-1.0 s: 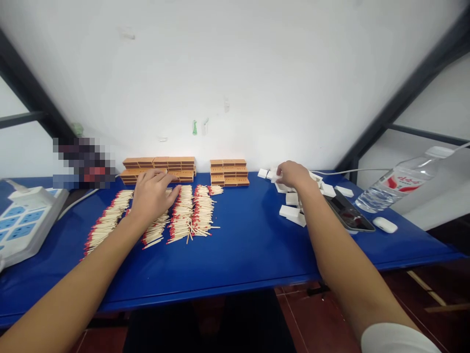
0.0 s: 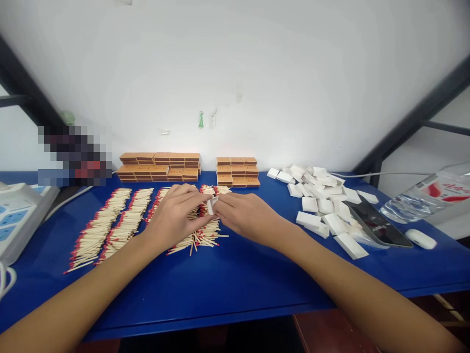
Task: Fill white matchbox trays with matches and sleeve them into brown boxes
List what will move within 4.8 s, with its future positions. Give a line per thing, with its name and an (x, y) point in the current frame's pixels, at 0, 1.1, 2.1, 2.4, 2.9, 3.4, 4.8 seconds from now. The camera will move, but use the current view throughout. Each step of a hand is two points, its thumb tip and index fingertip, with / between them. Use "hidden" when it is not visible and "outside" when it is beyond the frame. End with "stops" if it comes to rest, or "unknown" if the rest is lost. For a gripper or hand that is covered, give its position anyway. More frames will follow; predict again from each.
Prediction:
white matchbox tray: (211, 206) (205, 193) (208, 197) (214, 204) (209, 195) (209, 195) (207, 192)
red-tipped match: hidden hidden (227, 193) (216, 203) hidden hidden hidden
left hand: (213, 211)/(215, 199) (204, 200)/(202, 186) (206, 203)/(205, 192) (213, 213)/(213, 197) (208, 204)/(205, 189) (208, 204)/(205, 191) (209, 202)/(202, 187)
right hand: (222, 213)/(218, 216) (235, 196)/(237, 199) (232, 193)/(232, 196) (223, 202)/(225, 204) (232, 196)/(233, 197) (233, 198)/(234, 198) (230, 199)/(230, 200)

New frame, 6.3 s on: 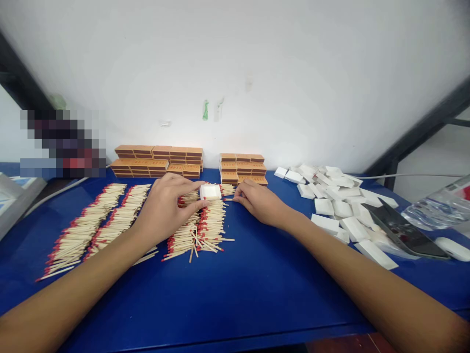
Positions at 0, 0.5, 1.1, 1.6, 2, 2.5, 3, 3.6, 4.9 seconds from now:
red-tipped match: hidden hidden (230, 199) (218, 199) hidden hidden hidden hidden hidden
left hand: (210, 201)/(206, 185) (208, 203)/(207, 187) (208, 203)/(207, 186) (216, 209)/(215, 190) (211, 199)/(206, 183) (211, 200)/(205, 185) (209, 201)/(204, 185) (215, 209)/(214, 191) (209, 205)/(207, 189)
right hand: (236, 197)/(238, 200) (237, 192)/(239, 195) (238, 196)/(238, 199) (225, 198)/(225, 202) (235, 194)/(233, 194) (238, 197)/(236, 200) (239, 198)/(240, 201) (228, 198)/(226, 200) (237, 188)/(238, 192)

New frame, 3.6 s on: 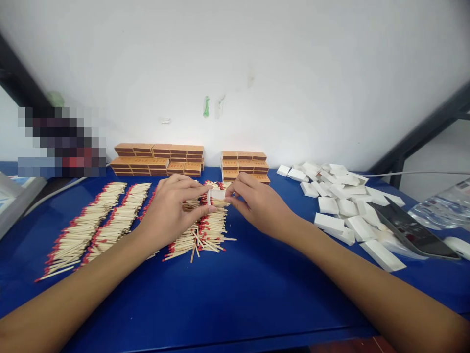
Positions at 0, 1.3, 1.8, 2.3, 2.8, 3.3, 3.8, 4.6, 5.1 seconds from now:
white matchbox tray: (217, 198) (213, 194) (211, 189) (210, 188) (210, 189) (211, 191) (218, 199) (210, 187) (211, 188)
left hand: (216, 208)/(215, 190) (211, 203)/(208, 187) (211, 198)/(206, 183) (210, 197)/(205, 182) (209, 198)/(204, 182) (210, 199)/(205, 187) (218, 209)/(216, 192) (212, 196)/(204, 181) (211, 198)/(205, 181)
right hand: (229, 196)/(228, 199) (239, 187)/(239, 191) (237, 192)/(231, 194) (236, 198)/(229, 196) (237, 197)/(233, 198) (240, 190)/(242, 194) (227, 197)/(228, 201) (239, 193)/(239, 195) (239, 196)/(240, 198)

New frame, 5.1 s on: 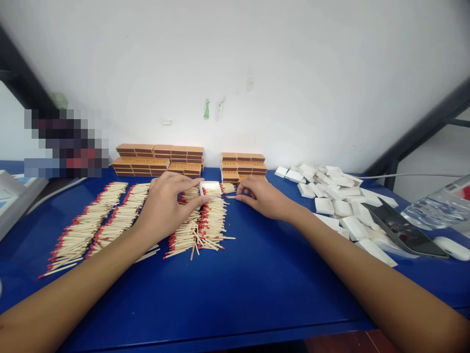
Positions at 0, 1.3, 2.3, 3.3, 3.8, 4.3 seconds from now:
white matchbox tray: (211, 188) (210, 187) (211, 190) (210, 186) (211, 187) (218, 199)
left hand: (211, 198)/(205, 182) (213, 197)/(205, 182) (212, 199)/(205, 186) (211, 194)/(204, 181) (212, 196)/(205, 182) (219, 208)/(215, 193)

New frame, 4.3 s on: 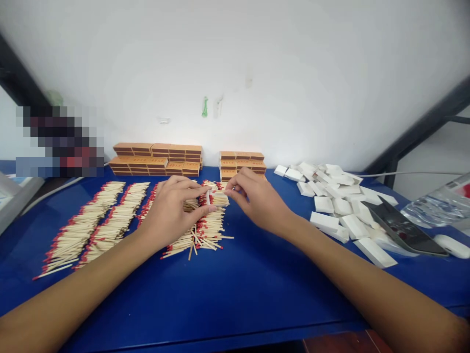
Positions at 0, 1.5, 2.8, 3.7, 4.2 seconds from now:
white matchbox tray: (217, 198) (216, 197) (209, 188) (212, 192) (219, 198)
red-tipped match: hidden hidden (227, 197) (230, 187) (223, 192)
left hand: (218, 207)/(214, 191) (215, 206)/(211, 189) (211, 196)/(204, 183) (212, 200)/(206, 187) (219, 208)/(215, 192)
right hand: (229, 191)/(229, 194) (234, 187)/(233, 191) (234, 196)/(241, 199) (238, 186)/(240, 189) (229, 187)/(231, 191)

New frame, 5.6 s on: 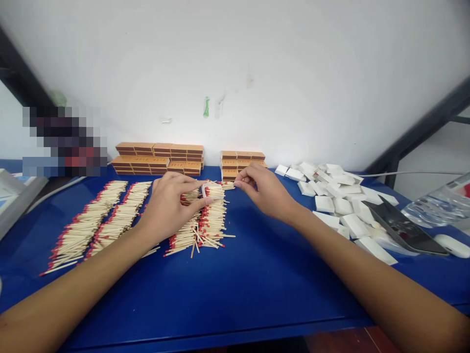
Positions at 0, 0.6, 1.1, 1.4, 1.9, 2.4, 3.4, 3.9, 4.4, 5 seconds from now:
left hand: (215, 200)/(208, 187) (217, 201)/(212, 188) (212, 193)/(206, 181) (212, 194)/(205, 181) (211, 195)/(205, 182) (212, 197)/(206, 184) (213, 202)/(209, 189) (220, 207)/(216, 192) (213, 197)/(208, 184) (218, 206)/(215, 191)
right hand: (238, 182)/(238, 186) (236, 181)/(234, 186) (236, 192)/(228, 190) (236, 193)/(235, 195) (239, 194)/(239, 197) (238, 194)/(239, 197) (240, 188)/(242, 192) (231, 190)/(232, 194) (238, 192)/(239, 195) (231, 192)/(233, 195)

